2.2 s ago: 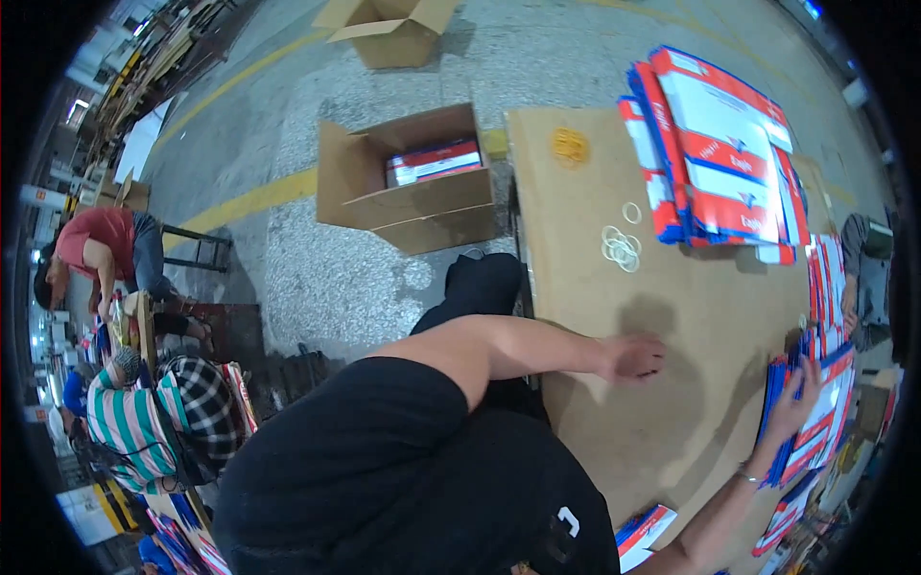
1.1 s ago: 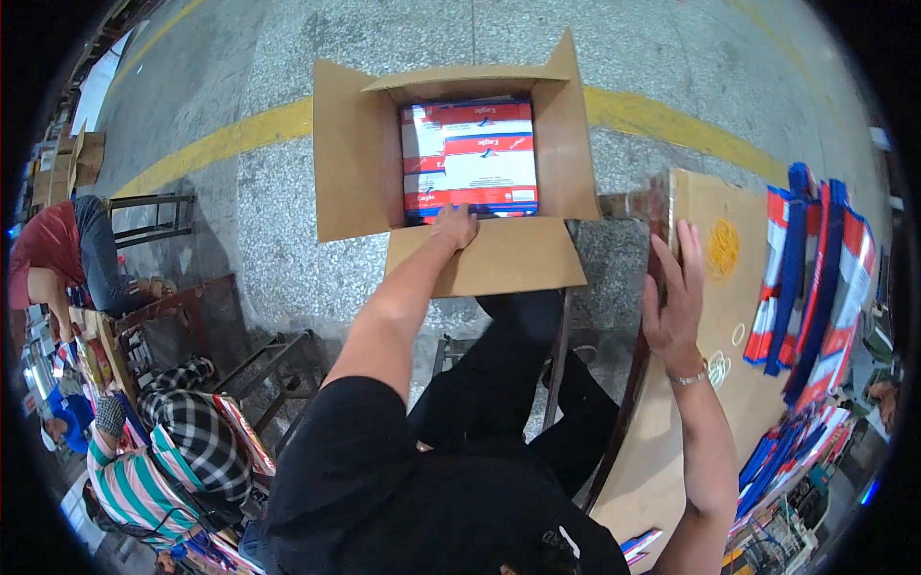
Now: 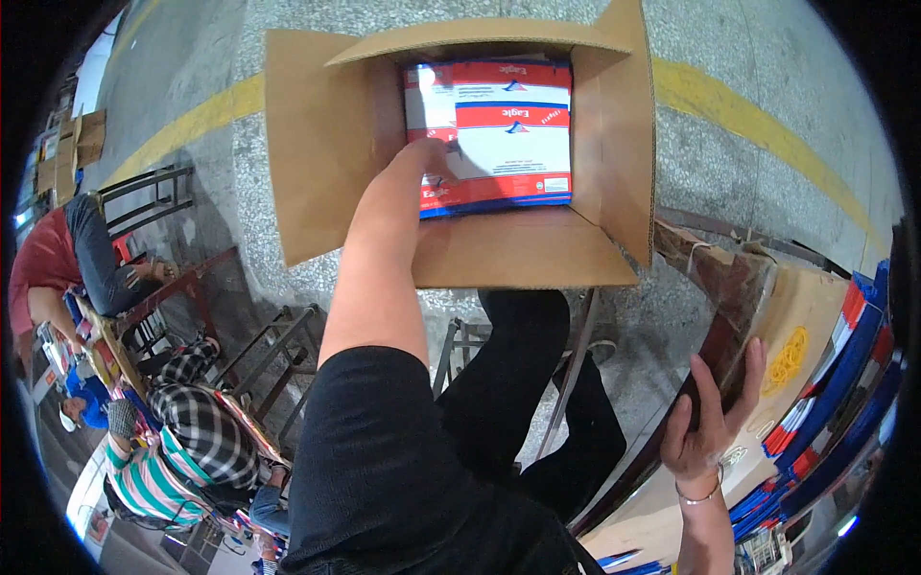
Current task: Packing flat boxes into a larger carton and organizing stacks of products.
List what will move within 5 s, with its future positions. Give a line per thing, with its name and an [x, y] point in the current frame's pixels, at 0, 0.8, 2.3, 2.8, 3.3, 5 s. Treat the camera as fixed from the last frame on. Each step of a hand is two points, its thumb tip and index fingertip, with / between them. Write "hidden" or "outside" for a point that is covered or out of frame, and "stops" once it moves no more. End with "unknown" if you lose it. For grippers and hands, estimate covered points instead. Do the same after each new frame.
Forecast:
bundle of flat Eagle boxes: [504, 158] [323, 526] outside [650, 528] [668, 515] [668, 515]
bundle of flat Eagle boxes: [482, 82] [482, 82] [482, 82] [482, 82] [482, 82] [475, 118]
left hand: [445, 190]/[438, 160] [336, 391]/[342, 345] outside/[606, 549] [588, 535]/[615, 524] [599, 499]/[637, 507] [505, 165]/[501, 163]
right hand: [692, 399]/[699, 361] [698, 387]/[719, 355] [617, 555]/[629, 534] [628, 544]/[633, 529] [643, 548]/[652, 549] [642, 462]/[656, 444]

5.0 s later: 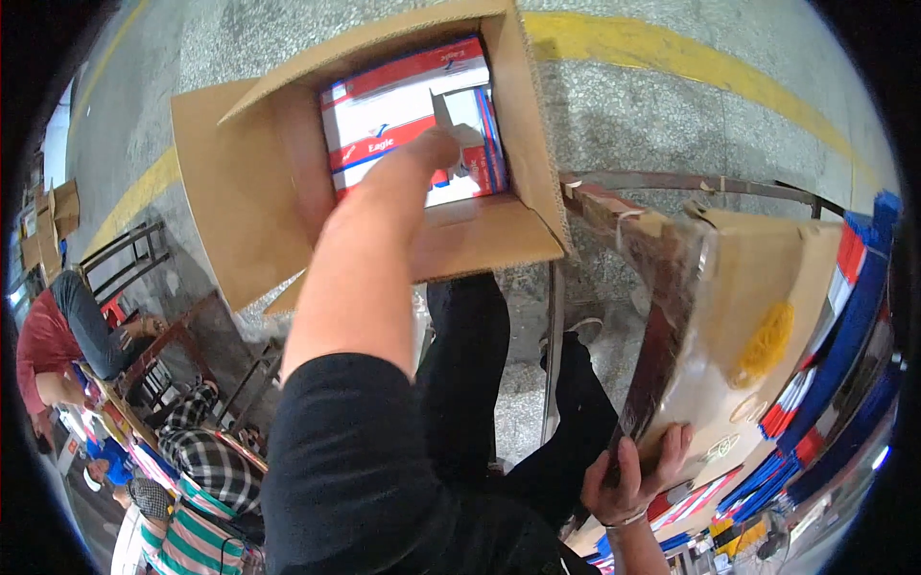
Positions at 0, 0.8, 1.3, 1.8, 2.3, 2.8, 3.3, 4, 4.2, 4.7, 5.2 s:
bundle of flat Eagle boxes: [403, 122] [381, 377] hidden outside outside outside outside [658, 526] [662, 512] [659, 512] [662, 503]
yellow rubber band: hidden hidden hidden outside [509, 525] [499, 558] [577, 526] [722, 420] [722, 355] [741, 307] [759, 239]
left hand: [443, 163]/[440, 161] [376, 292]/[384, 232] unknown
right hand: [613, 461]/[619, 444] [620, 437]/[633, 415] outside/[685, 503] [589, 564]/[601, 545] [597, 563]/[607, 543] [590, 566]/[597, 543] [595, 563]/[603, 541] [627, 558]/[633, 537] [634, 541]/[638, 523] [632, 540]/[632, 516] [633, 530]/[636, 511]

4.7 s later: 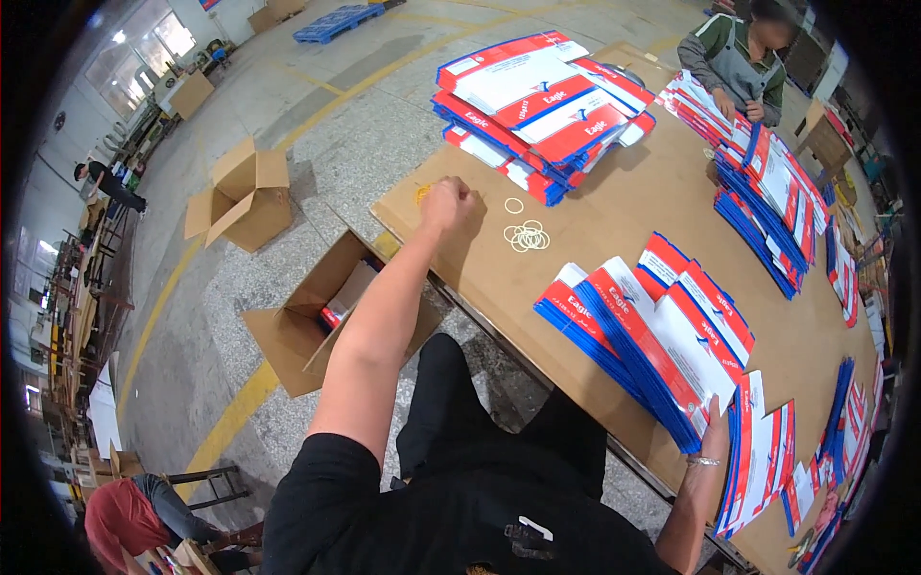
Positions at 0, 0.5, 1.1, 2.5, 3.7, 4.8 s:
bundle of flat Eagle boxes: [673, 338] [674, 335] [659, 332] [655, 317] [643, 321] [643, 321]
yellow rubber band: [455, 206] [426, 190] hidden hidden hidden hidden
left hand: [471, 200]/[466, 197] [427, 185]/[419, 183] [556, 292]/[559, 266] [559, 305]/[548, 272] [584, 305]/[578, 275] [539, 290]/[540, 263]
right hand: [720, 394]/[704, 388] [714, 391]/[710, 386] [714, 366]/[712, 370] [706, 349]/[713, 352] [481, 329]/[477, 323] [619, 499]/[616, 504]

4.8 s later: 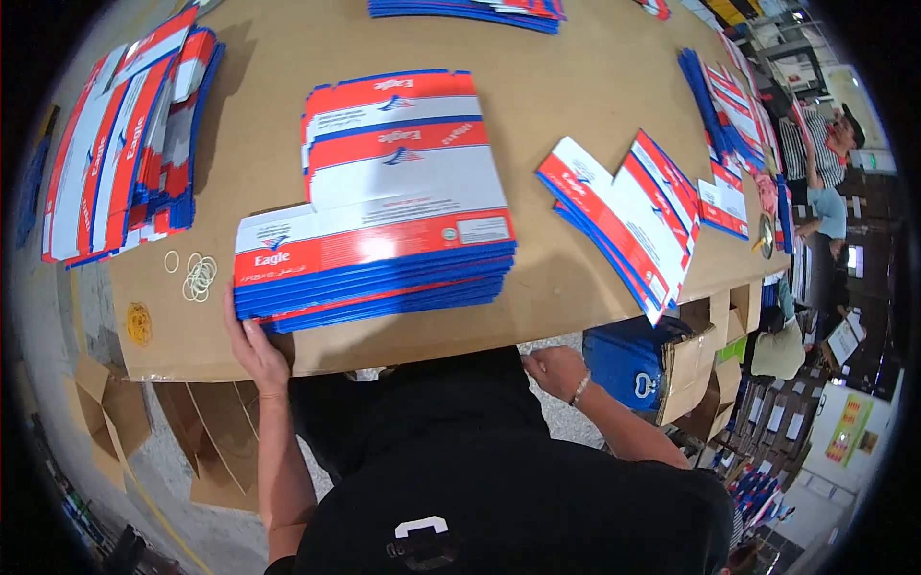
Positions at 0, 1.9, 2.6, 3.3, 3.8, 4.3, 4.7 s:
flat Eagle box: [396, 187] [396, 187] [374, 196] [351, 226] [278, 301] [244, 368] [468, 188]
left hand: [245, 317]/[229, 286] [320, 246]/[300, 203] [332, 261]/[295, 207] [301, 296]/[276, 278] [285, 316]/[267, 307] [287, 330]/[264, 329] [263, 309]/[234, 275]
right hand: [527, 362]/[531, 363] [454, 283]/[423, 240] [428, 275]/[395, 273] [526, 213]/[517, 200] [521, 227]/[508, 222] [528, 264]/[520, 243] [627, 182]/[627, 157]

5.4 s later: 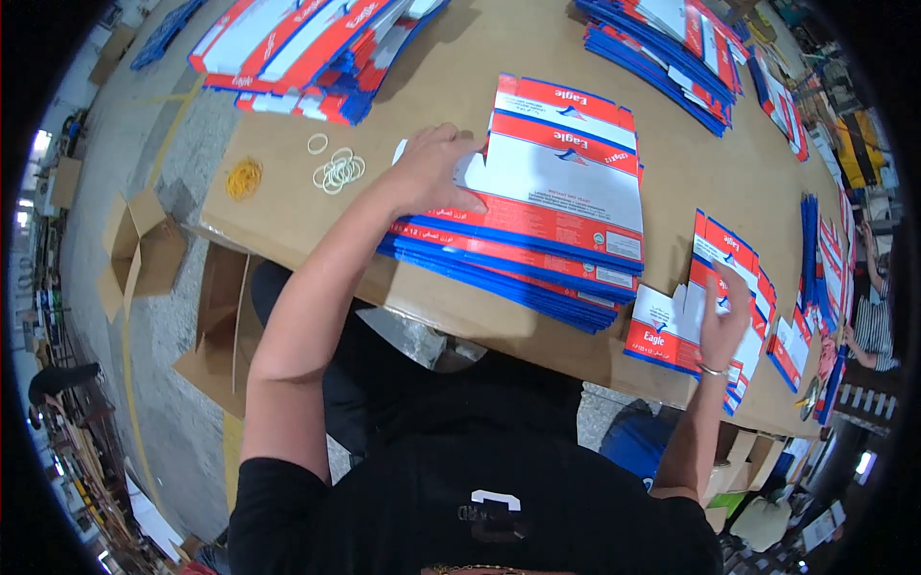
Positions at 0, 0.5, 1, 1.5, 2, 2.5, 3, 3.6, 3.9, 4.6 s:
flat Eagle box: [554, 175] [529, 177] [528, 174] [586, 161] [616, 189] [717, 302] [732, 327] [732, 327] [732, 327] hidden
flat Eagle box: hidden hidden hidden hidden hidden [550, 134] [560, 114] [576, 186] [584, 195] [706, 286]
left hand: [477, 216]/[484, 152] [470, 207]/[460, 174] [454, 221]/[439, 171] [448, 218]/[439, 191] [464, 226]/[473, 205] [475, 182]/[476, 118] [462, 179]/[478, 96] [450, 232]/[447, 189] [453, 236]/[451, 209] [464, 202]/[468, 165]
right hand: [710, 282]/[718, 265] [618, 224]/[638, 201] [592, 233]/[616, 217] [654, 231]/[649, 222] [678, 263]/[676, 247] [753, 345]/[758, 332] [714, 257]/[729, 235] [674, 234]/[694, 210] [678, 240]/[688, 224] [761, 312]/[764, 299]

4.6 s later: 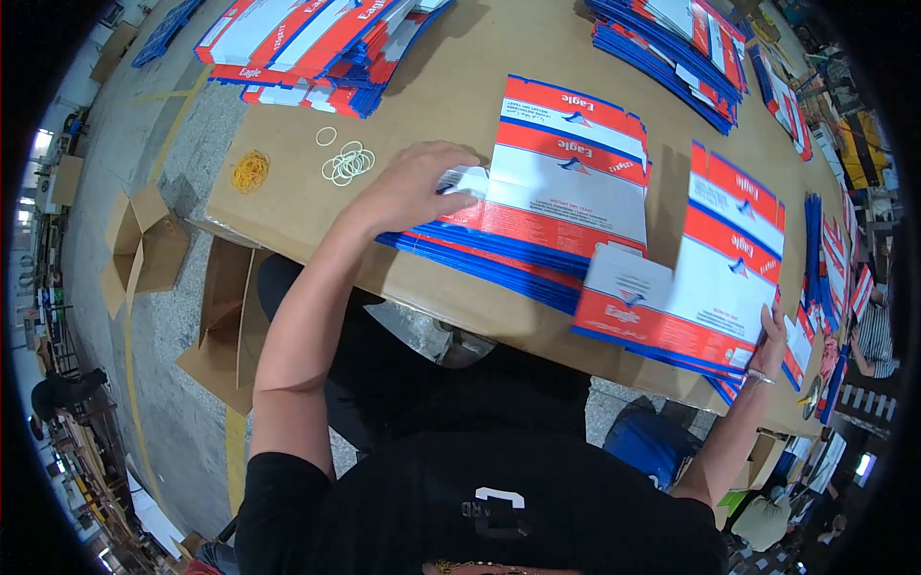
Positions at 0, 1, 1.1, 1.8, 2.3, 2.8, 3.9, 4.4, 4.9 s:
flat Eagle box: [712, 280] [726, 306] [726, 306] [726, 306] hidden hidden hidden hidden hidden
flat Eagle box: [558, 184] [585, 154] [592, 152] [680, 215] [712, 294] [732, 306] [732, 306] hidden hidden
flat Eagle box: hidden hidden hidden [565, 139] [560, 172] [560, 174] [603, 156] [721, 256] [707, 294]
left hand: [475, 194]/[478, 158] [485, 193]/[473, 152] [483, 192]/[473, 153] [485, 171]/[484, 135] [486, 210]/[476, 157] [484, 207]/[478, 158] [479, 173]/[465, 146] [474, 181]/[475, 139] [468, 210]/[471, 158]
right hand: [766, 307]/[769, 294] [637, 230]/[662, 206] [646, 227]/[664, 207] [741, 279]/[742, 264] [754, 320]/[767, 310] [614, 227]/[643, 221] [687, 223]/[674, 212] [770, 307]/[772, 293] [737, 284]/[743, 274]

